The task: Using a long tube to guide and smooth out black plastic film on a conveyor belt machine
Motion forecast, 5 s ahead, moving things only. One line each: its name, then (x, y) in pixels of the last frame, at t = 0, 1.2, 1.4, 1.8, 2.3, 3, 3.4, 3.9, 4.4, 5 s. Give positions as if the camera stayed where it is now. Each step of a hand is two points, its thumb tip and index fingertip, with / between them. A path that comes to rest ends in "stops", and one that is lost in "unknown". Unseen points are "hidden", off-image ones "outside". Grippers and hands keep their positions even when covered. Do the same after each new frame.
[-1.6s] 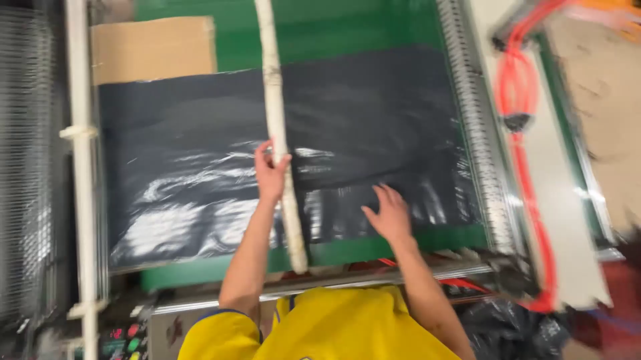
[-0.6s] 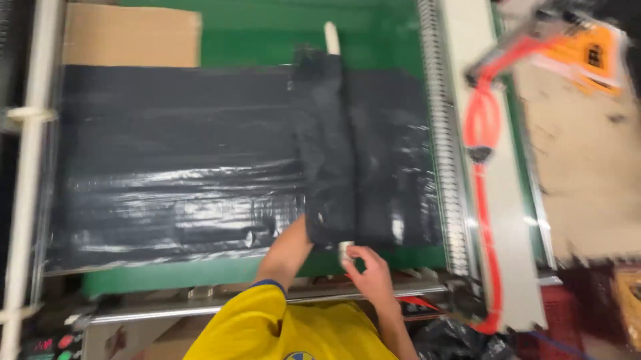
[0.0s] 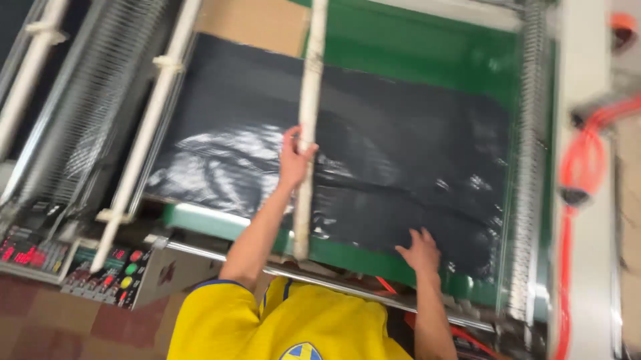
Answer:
long white tube: (311, 105) (444, 165) (454, 172) (267, 106) (187, 104) (299, 135) (337, 122) (239, 112) (195, 106) (376, 143)
left hand: (316, 148)/(302, 130) (445, 185)/(440, 167) (457, 187)/(445, 169) (277, 149)/(258, 131) (215, 158)/(189, 145) (287, 206)/(279, 181) (267, 225)/(266, 212) (207, 226)/(204, 219) (202, 222)/(204, 222) (242, 233)/(244, 227)
right hand: (396, 244)/(410, 229) (411, 267)/(410, 261) (422, 261)/(422, 257) (395, 247)/(410, 235) (302, 232)/(307, 221) (280, 230)/(294, 202) (316, 187)/(324, 179) (232, 130)/(237, 127) (188, 113)/(193, 113) (370, 162)/(369, 161)

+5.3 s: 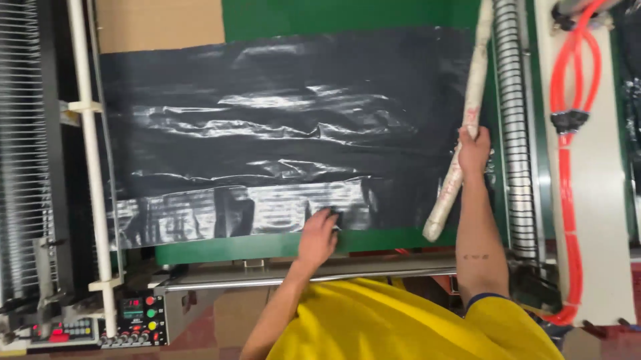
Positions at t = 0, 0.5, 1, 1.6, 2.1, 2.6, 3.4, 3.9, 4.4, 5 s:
long white tube: (473, 110) (379, 118) (205, 134) (127, 162) (253, 121) (476, 121) (254, 127) (355, 119) (479, 95) (238, 132)
left hand: (333, 235)/(335, 217) (338, 238)/(342, 222) (218, 262)/(214, 254) (188, 278)/(176, 273) (220, 272)/(219, 268) (344, 246)/(347, 223) (267, 254)/(266, 241) (271, 252)/(270, 242) (371, 246)/(375, 228) (249, 247)/(249, 240)
right hand: (459, 128)/(467, 127) (377, 138)/(379, 131) (209, 155)/(210, 149) (129, 177)/(129, 171) (262, 146)/(264, 146) (471, 147)/(480, 145) (266, 159)/(264, 150) (363, 145)/(362, 142) (475, 140)/(485, 133) (252, 161)/(247, 158)

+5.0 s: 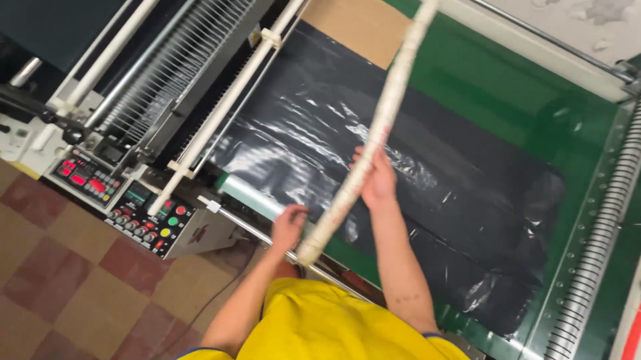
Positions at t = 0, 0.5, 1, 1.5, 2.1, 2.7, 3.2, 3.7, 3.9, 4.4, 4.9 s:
long white tube: (382, 125) (406, 172) (534, 253) (426, 150) (369, 154) (529, 254) (423, 158) (340, 125) (432, 189) (537, 259) (436, 169)
left hand: (303, 216)/(307, 210) (295, 225)/(299, 219) (378, 267)/(389, 252) (299, 206)/(301, 196) (291, 216)/(291, 210) (373, 253)/(381, 238) (336, 241)/(337, 229) (272, 221)/(273, 212) (304, 234)/(308, 229) (371, 280)/(380, 264) (311, 235)/(314, 222)
right hand: (373, 152)/(369, 147) (403, 191)/(401, 188) (519, 262)/(519, 265) (407, 167)/(406, 159) (368, 160)/(362, 159) (515, 265)/(515, 265) (414, 174)/(413, 166) (333, 147)/(333, 145) (416, 208)/(421, 205) (517, 273)/(525, 275) (425, 195)/(425, 192)

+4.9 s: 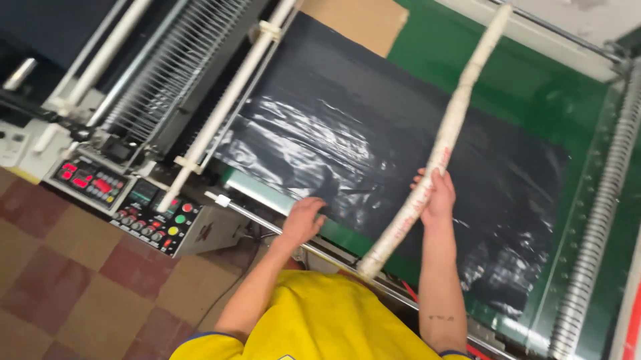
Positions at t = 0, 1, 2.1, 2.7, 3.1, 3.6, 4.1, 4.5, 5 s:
long white tube: (444, 145) (539, 242) (330, 106) (536, 233) (527, 201) (360, 112) (457, 182) (549, 234) (431, 169)
left hand: (324, 218)/(326, 205) (383, 211)/(386, 198) (274, 193)/(270, 183) (390, 220)/(394, 200) (390, 223)/(396, 199) (290, 200)/(288, 190) (327, 211)/(327, 203) (396, 227)/(411, 213) (446, 215)/(444, 195)
right hand: (434, 171)/(433, 168) (524, 255)/(537, 258) (329, 133)/(329, 130) (527, 246)/(527, 247) (506, 221)/(508, 219) (359, 139)/(356, 136) (446, 195)/(449, 195) (527, 248)/(542, 252) outside

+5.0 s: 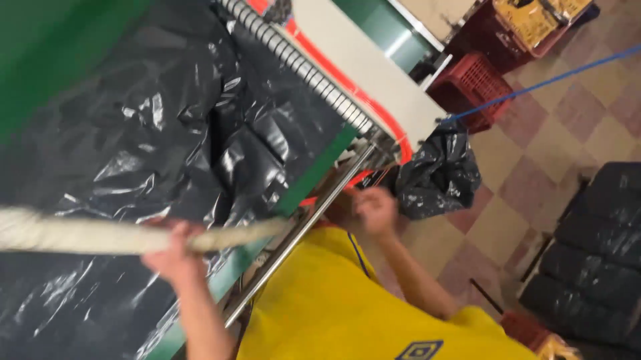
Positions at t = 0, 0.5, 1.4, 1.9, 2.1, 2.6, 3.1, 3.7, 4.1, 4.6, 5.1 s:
long white tube: (110, 237) outside outside (11, 282) (27, 221) outside outside outside outside outside (27, 319)
left hand: (186, 216)/(160, 213) (114, 322)/(81, 341) outside (158, 301)/(130, 306) (172, 257)/(149, 255) (147, 290)/(128, 292) (111, 358)/outside outside (121, 352)/outside (134, 340)/(122, 348) (151, 321)/(143, 330)
right hand: (350, 201)/(353, 194) (383, 162)/(395, 162) (321, 198)/(322, 196) (297, 127)/(299, 125) (267, 135)/(278, 124) (255, 193)/(252, 167) (238, 266)/(237, 255) (238, 281)/(237, 268) (252, 289)/(248, 269) (264, 288)/(258, 265) (275, 281)/(269, 258)

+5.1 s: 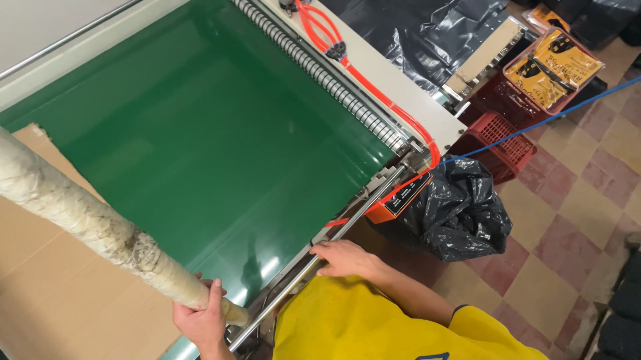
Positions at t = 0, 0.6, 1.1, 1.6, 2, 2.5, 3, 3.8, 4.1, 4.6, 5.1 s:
long white tube: (130, 250) (143, 224) (130, 229) (116, 300) outside (24, 312) (290, 119) outside outside outside (11, 355)
left hand: (216, 279)/(208, 287) (229, 263)/(222, 271) (215, 264)/(201, 267) (161, 291)/(118, 293) outside (68, 306)/(51, 320) (301, 119)/(291, 123) outside outside outside (60, 341)/outside
right hand: (320, 274)/(314, 254) (328, 267)/(326, 249) (360, 230)/(365, 237) (409, 206)/(418, 187) (405, 193)/(411, 176) (383, 240)/(383, 228) (332, 221)/(335, 219) (293, 199)/(293, 190) (249, 256)/(247, 248) (276, 238)/(273, 228) (285, 239)/(279, 230)

